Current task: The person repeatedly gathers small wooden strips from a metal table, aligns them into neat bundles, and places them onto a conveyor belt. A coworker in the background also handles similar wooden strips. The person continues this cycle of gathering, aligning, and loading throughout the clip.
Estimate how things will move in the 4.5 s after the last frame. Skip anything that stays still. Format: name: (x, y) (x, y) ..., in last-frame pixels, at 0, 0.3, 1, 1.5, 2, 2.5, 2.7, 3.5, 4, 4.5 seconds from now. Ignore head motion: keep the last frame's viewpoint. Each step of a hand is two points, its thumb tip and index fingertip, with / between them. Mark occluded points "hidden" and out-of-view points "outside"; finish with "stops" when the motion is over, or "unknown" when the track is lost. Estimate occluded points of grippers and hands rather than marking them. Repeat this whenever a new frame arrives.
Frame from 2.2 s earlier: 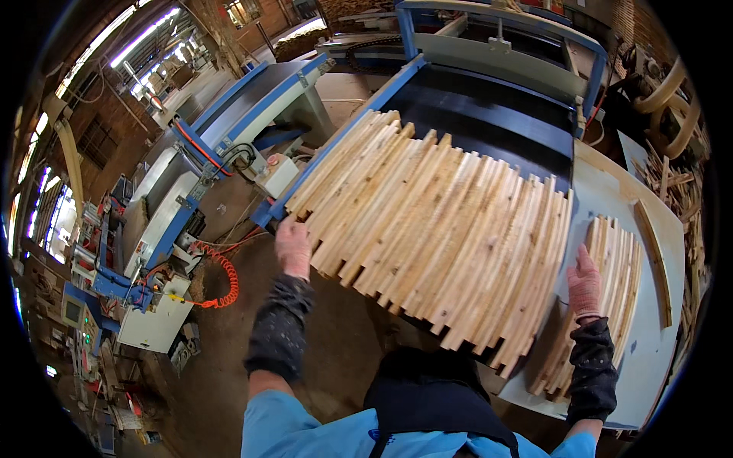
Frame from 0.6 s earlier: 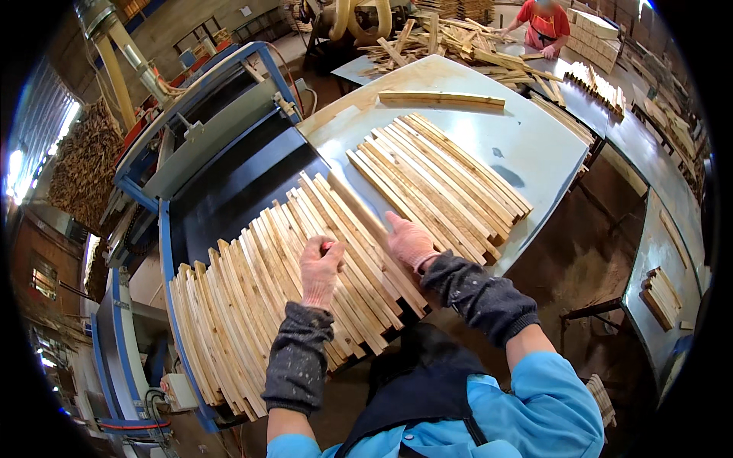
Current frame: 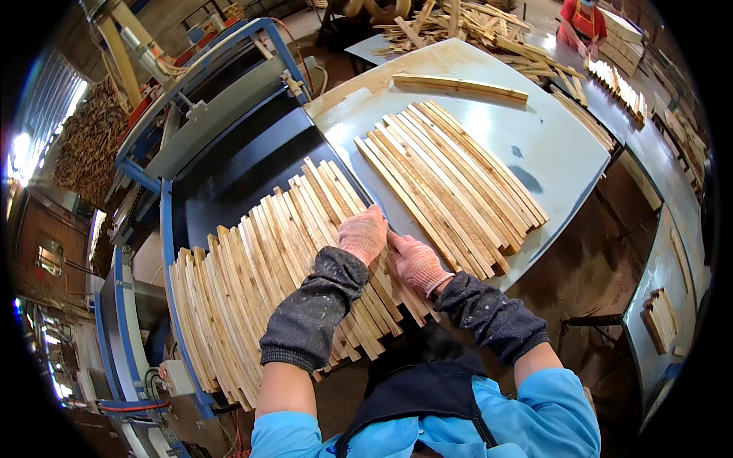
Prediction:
wide batch of wooden strips: (292, 278) (293, 281) (287, 290) (284, 286) (282, 281) (282, 277) (286, 275) (229, 187) stops
left hand: (382, 221)/(372, 221) (313, 242)/(305, 242) (199, 340)/(196, 343) (191, 354)/(191, 358) (194, 386)/(196, 389) (184, 374)/(164, 372) (180, 380)/(163, 374) (400, 398)/(403, 375) (598, 314)/(596, 298) (630, 250)/(627, 248)
right hand: (389, 254)/(390, 236) (393, 250)/(394, 233) (411, 231)/(410, 216) (409, 228)/(407, 212) (413, 218)/(409, 204) (387, 228)/(390, 214) (379, 227)/(390, 202) (480, 379)/(474, 357) (588, 339)/(584, 324) (623, 271)/(618, 263)

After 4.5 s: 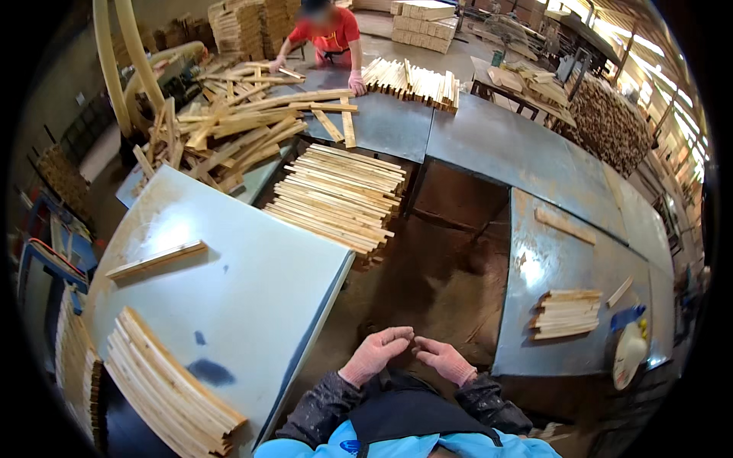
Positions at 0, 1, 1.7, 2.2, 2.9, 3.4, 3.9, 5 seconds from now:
bundle of wooden strips: (338, 197) (333, 172) (334, 175) (360, 190) (360, 176) (358, 175) (356, 156) (301, 309)
left hand: (405, 342)/(409, 330) (343, 251)/(339, 263) (340, 247)/(334, 265) (372, 265)/(371, 274) (376, 249)/(371, 256) (378, 249)/(371, 254) (378, 222)/(362, 229) (311, 370)/(307, 369)
right hand: (419, 355)/(415, 341) (381, 177)/(379, 165) (369, 182)/(369, 165) (399, 181)/(403, 189) (399, 176)/(400, 184) (405, 175)/(404, 184) (412, 143)/(406, 156) (325, 239)/(328, 243)

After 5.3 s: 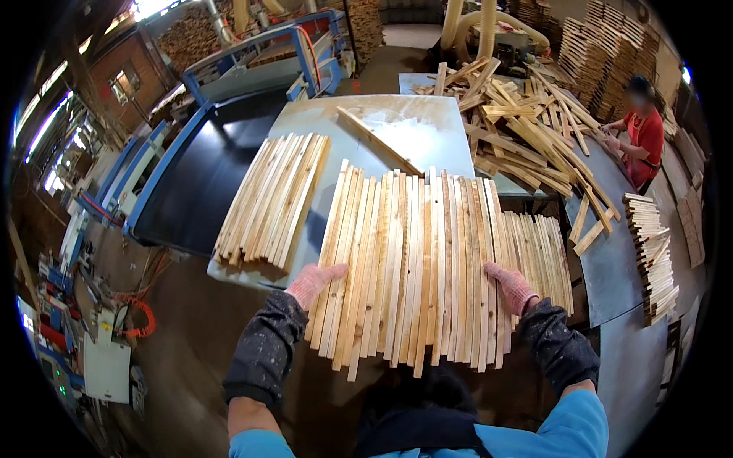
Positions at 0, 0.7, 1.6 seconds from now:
bundle of wooden strips: (410, 269) (409, 202) (388, 218)
left hand: (346, 267)/(345, 273) (356, 186)/(347, 195) (325, 230)/(308, 234)
right hand: (488, 265)/(482, 271) (478, 216)/(473, 225) (469, 233)/(469, 233)

